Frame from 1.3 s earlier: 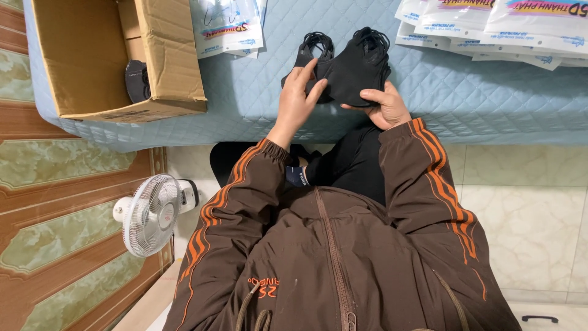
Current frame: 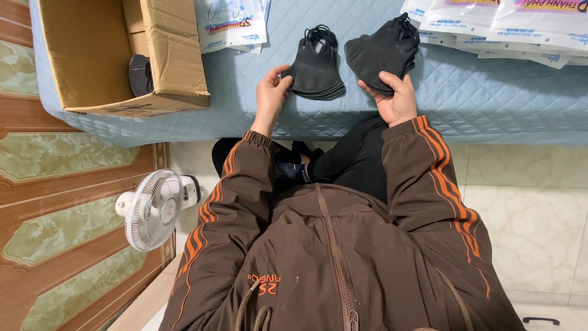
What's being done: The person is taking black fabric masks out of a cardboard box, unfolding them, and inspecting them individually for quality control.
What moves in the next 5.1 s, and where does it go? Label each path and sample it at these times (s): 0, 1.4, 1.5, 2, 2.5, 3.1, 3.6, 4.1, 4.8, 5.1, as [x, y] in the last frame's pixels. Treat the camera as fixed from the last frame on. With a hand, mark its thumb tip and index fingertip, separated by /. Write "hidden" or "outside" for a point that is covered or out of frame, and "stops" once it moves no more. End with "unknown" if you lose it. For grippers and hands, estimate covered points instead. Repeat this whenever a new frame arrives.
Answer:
stack of black fabric masks: [380, 57] [362, 66] [362, 64] [363, 67] [374, 63] [379, 54] [375, 57] [366, 64] stops
black fabric mask: hidden hidden hidden [348, 73] [338, 73] [310, 65] [313, 74] [309, 65] stops
left hand: [290, 78]/[288, 67] [320, 78]/[319, 58] [321, 78]/[318, 58] [326, 81]/[321, 69] [313, 81]/[315, 70] [290, 78]/[287, 67] [294, 86]/[291, 72] [293, 77]/[286, 66] [312, 82]/[312, 74] [309, 80]/[310, 72]
right hand: [380, 73]/[388, 57] [368, 83]/[368, 65] [366, 84]/[367, 66] [361, 88]/[363, 69] [366, 86]/[370, 67] [381, 76]/[390, 60] [380, 80]/[387, 62] [370, 87]/[372, 68] [361, 89]/[364, 71] [366, 83]/[369, 68]

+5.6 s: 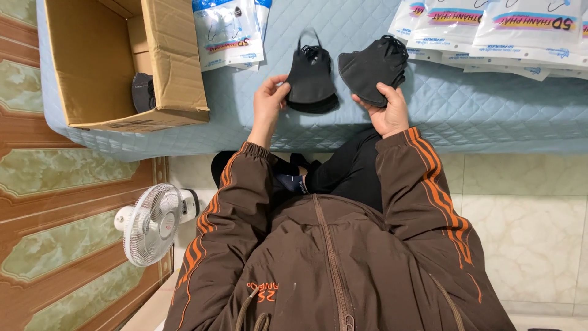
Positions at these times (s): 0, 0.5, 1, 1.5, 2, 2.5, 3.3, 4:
stack of black fabric masks: [373, 70] [365, 74] [349, 85] [349, 85] [345, 92] [354, 86] [378, 80] [370, 81]
black fabric mask: hidden hidden hidden hidden hidden hidden [324, 66] [321, 82]
left hand: [287, 84]/[286, 75] [291, 91]/[290, 81] [313, 116]/[292, 68] [320, 111]/[297, 68] [317, 111]/[313, 80] [320, 97]/[315, 72] [300, 79]/[299, 67] [299, 86]/[285, 70]
right hand: [379, 83]/[382, 70] [371, 89]/[372, 76] [358, 101]/[352, 89] [355, 102]/[356, 86] [354, 104]/[355, 89] [358, 103]/[361, 87] [377, 95]/[377, 83] [385, 89]/[377, 79]

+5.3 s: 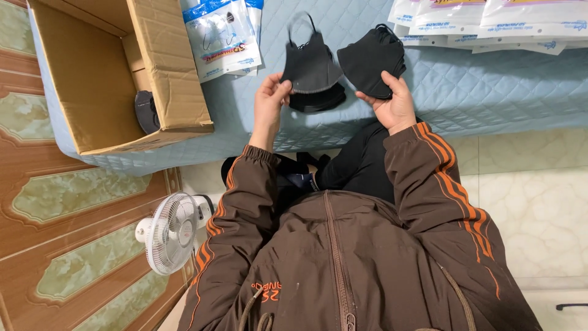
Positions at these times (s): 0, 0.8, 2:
stack of black fabric masks: [372, 63] [367, 68] [347, 84]
black fabric mask: [311, 66] [313, 80] [313, 80]
left hand: [288, 82]/[286, 75] [284, 91]/[285, 79] [313, 100]/[311, 82]
right hand: [385, 74]/[384, 65] [386, 72]/[375, 68] [357, 95]/[352, 82]

